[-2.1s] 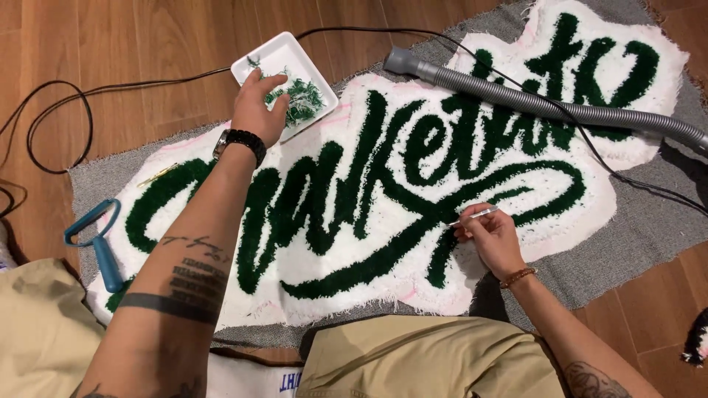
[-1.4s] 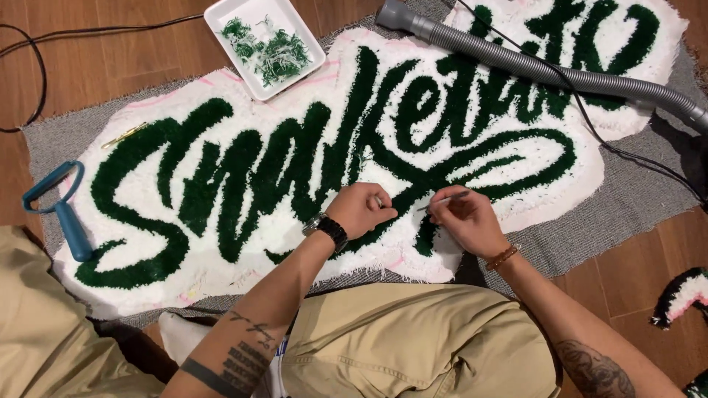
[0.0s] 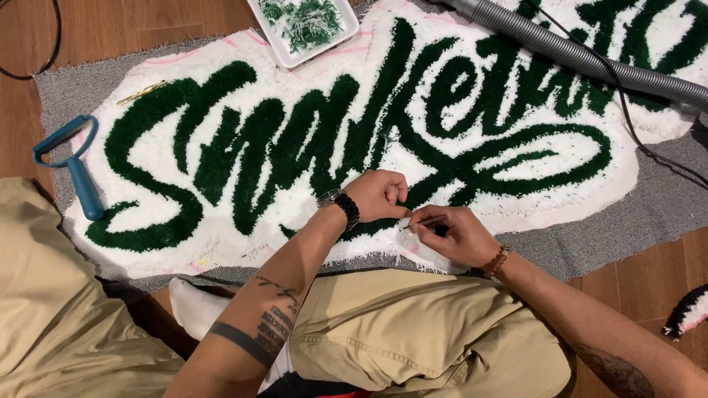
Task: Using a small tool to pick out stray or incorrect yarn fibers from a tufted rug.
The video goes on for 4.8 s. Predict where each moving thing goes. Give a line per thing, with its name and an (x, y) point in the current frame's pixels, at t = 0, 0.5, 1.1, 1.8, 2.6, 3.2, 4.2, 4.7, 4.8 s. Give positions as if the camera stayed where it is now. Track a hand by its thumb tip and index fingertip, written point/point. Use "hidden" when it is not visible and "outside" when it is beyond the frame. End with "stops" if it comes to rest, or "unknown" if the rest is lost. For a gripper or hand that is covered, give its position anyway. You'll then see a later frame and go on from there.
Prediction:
right hand: (422, 229)/(411, 225) (419, 229)/(407, 226) (416, 232)/(405, 224) (420, 223)/(410, 211) (418, 222)/(405, 214) stops

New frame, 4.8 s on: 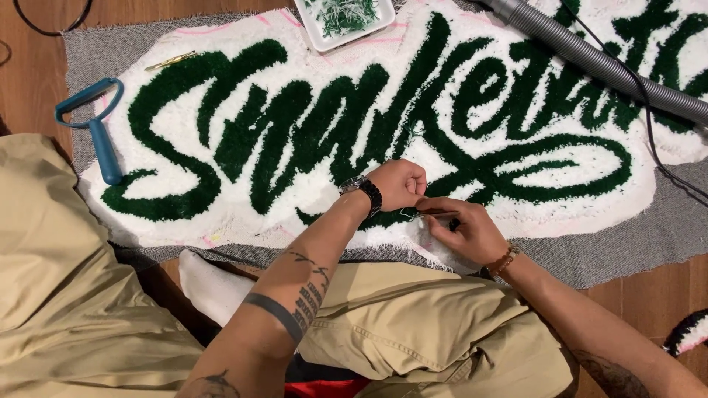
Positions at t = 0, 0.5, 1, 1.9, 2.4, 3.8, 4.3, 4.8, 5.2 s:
metal tweezers: (437, 214) (437, 209) (452, 198) (436, 209) (445, 199) (432, 211) (430, 212) (449, 194) (445, 198)
left hand: (423, 206)/(415, 198) (419, 203)/(414, 197) (407, 206)/(410, 199) (399, 202)/(397, 190) (412, 220)/(403, 191) (413, 223)/(404, 193) (413, 222)/(404, 192) (417, 223)/(407, 193) (416, 221)/(409, 206)
right hand: (431, 222)/(419, 208) (431, 216)/(420, 207) (445, 206)/(439, 194) (427, 214)/(422, 207) (436, 202)/(432, 199) (428, 215)/(422, 209) (426, 214)/(420, 207) (439, 197)/(435, 189) (438, 201)/(434, 194)

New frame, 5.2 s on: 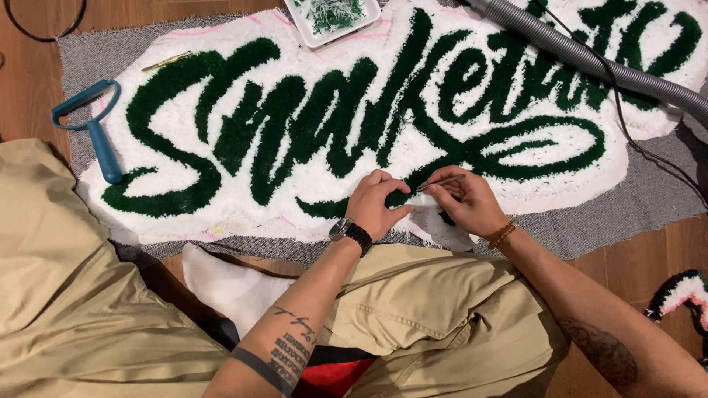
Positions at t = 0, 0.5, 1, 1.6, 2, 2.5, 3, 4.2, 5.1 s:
metal tweezers: (439, 184) (428, 193) (429, 190) (440, 176) (438, 183) (425, 195) (427, 187) (449, 170) (445, 171)
left hand: (412, 207)/(404, 194) (407, 208)/(402, 193) (408, 203)/(404, 197) (397, 177)/(402, 176) (404, 205)/(402, 182) (407, 209)/(404, 193) (406, 202)/(402, 199) (392, 181)/(393, 178) (382, 184)/(384, 186)
right hand: (432, 187)/(429, 180) (424, 198)/(416, 193) (421, 196)/(416, 191) (430, 182)/(425, 180) (428, 190)/(425, 184) (422, 200)/(414, 194) (420, 193)/(414, 190) (439, 174)/(436, 171) (436, 173)/(433, 171)

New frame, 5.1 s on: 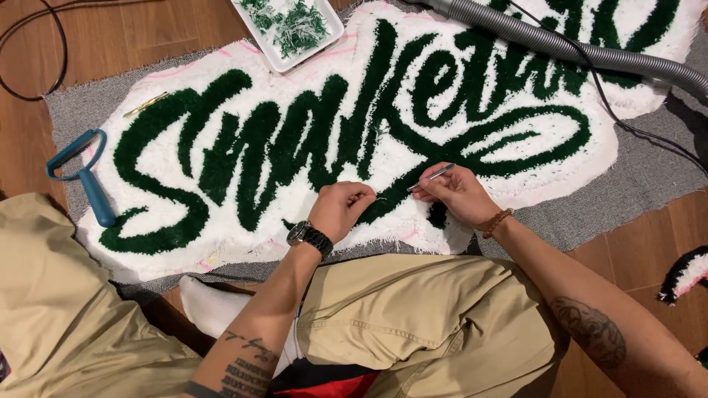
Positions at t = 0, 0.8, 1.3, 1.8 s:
left hand: (369, 199)/(372, 200) (371, 216)/(372, 208) (361, 216)/(362, 215) (379, 135)/(385, 131)

